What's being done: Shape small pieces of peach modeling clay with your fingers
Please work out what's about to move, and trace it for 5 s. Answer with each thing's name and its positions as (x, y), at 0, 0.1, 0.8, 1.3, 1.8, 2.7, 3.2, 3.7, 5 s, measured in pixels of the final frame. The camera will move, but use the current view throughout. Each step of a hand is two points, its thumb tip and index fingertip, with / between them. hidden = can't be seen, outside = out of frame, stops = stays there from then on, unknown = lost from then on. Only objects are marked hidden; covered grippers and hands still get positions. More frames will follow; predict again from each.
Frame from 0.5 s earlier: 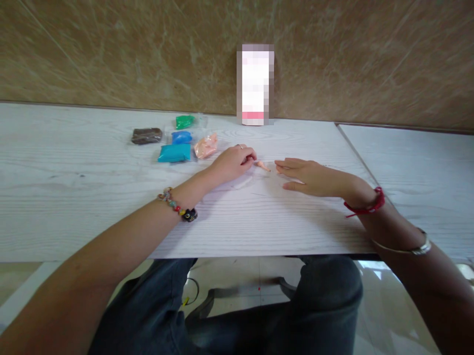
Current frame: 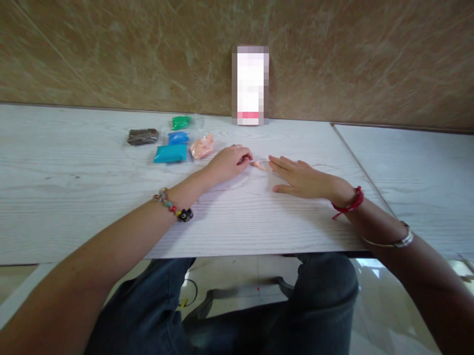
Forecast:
right hand: (276, 191)/(268, 170) (277, 195)/(268, 173) (276, 172)/(271, 172) (275, 165)/(272, 171) (279, 174)/(273, 175) (275, 167)/(270, 169) (273, 170)/(270, 168) (273, 172)/(269, 169) (276, 174)/(271, 176)

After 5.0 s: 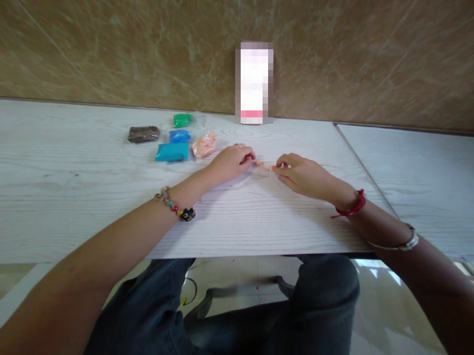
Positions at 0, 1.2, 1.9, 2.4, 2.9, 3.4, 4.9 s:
small piece of peach clay: (275, 169) (276, 154) (275, 163) (278, 165) (275, 168) (274, 166) (270, 168)
left hand: (251, 160)/(254, 162) (251, 160)/(254, 161) (251, 160)/(254, 162) (251, 160)/(254, 163) (252, 160)/(254, 162) (251, 160)/(254, 162) (270, 169)/(264, 173)
right hand: (279, 174)/(273, 175) (284, 162)/(274, 155) (276, 164)/(273, 165) (282, 165)/(273, 162) (276, 170)/(274, 169) (275, 169)/(271, 164) (269, 170)/(268, 169)

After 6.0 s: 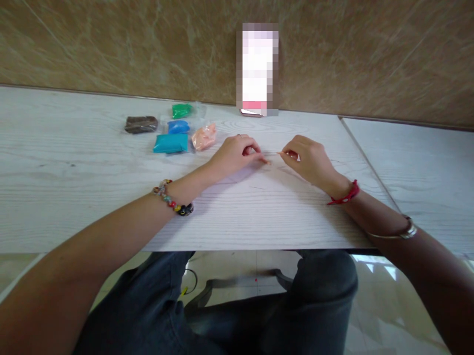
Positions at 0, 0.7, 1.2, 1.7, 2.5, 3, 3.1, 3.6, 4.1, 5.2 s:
left hand: (262, 156)/(259, 157) (254, 146)/(252, 154) (252, 148)/(250, 156) (253, 148)/(249, 158) (252, 149)/(249, 158) (252, 150)/(250, 159) (252, 150)/(250, 158) (251, 151)/(250, 158) (258, 151)/(258, 156) (275, 148)/(272, 158)
right hand: (280, 155)/(281, 160) (285, 172)/(280, 167) (284, 160)/(279, 163) (287, 153)/(283, 164) (288, 155)/(276, 154) (290, 159)/(276, 155) (293, 156)/(277, 153) (293, 152)/(280, 149) (275, 159)/(278, 153) (277, 153)/(272, 153)

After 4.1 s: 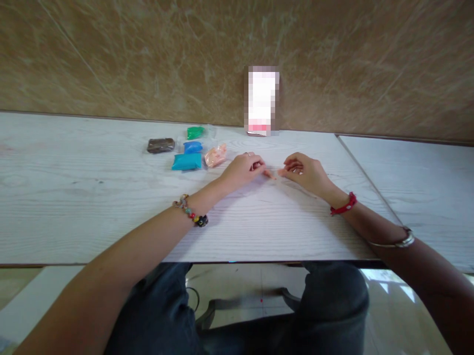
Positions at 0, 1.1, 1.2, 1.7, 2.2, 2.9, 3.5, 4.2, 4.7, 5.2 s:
left hand: (264, 167)/(264, 171) (280, 165)/(278, 174) (280, 166)/(278, 174) (279, 176)/(275, 175) (274, 175)/(274, 178) (273, 175)/(272, 179) (279, 177)/(274, 178) (281, 176)/(275, 181) (281, 175)/(278, 174) (280, 175)/(277, 178)
right hand: (280, 174)/(283, 168) (282, 169)/(277, 169) (282, 168)/(277, 170) (282, 169)/(281, 175) (276, 177)/(279, 180) (278, 178)/(278, 178) (278, 171)/(281, 178) (279, 180)/(274, 176) (282, 175)/(280, 177) (278, 176)/(278, 178)

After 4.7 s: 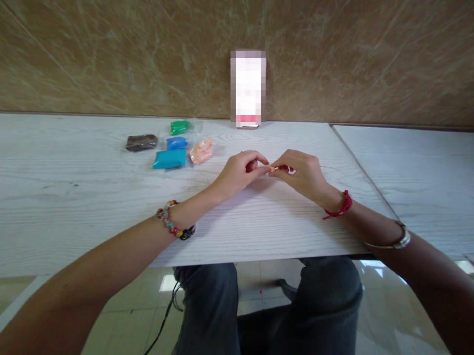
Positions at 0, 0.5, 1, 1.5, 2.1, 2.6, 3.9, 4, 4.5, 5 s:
left hand: (271, 170)/(268, 169) (270, 170)/(267, 174) (269, 171)/(266, 174) (268, 175)/(265, 175) (258, 164)/(259, 163) (254, 159)/(256, 159) stops

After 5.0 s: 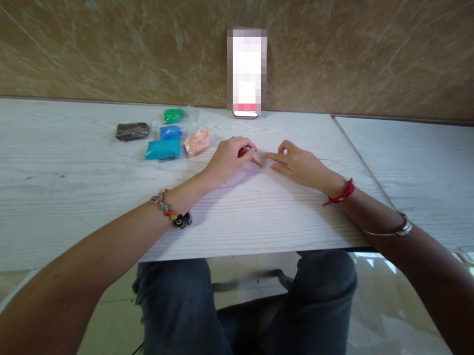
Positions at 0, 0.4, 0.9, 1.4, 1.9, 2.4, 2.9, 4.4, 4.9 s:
small piece of peach clay: (269, 158) (272, 156) (271, 156) (273, 158) (268, 161) (267, 162) (269, 161) (274, 167) (273, 167)
left hand: (253, 150)/(256, 154) (251, 150)/(254, 154) (252, 153)/(254, 158) (250, 153)/(252, 157) (264, 163)/(263, 165) (263, 160)/(257, 163) (263, 160)/(262, 164) (253, 155)/(254, 161) (253, 156)/(255, 162)
right hand: (272, 164)/(266, 158) (275, 154)/(268, 151) (277, 158)/(269, 156) (273, 159)/(270, 157) (264, 167)/(274, 155) (268, 160)/(269, 156) (269, 162)/(272, 157) (287, 165)/(272, 168) (286, 168)/(269, 168)

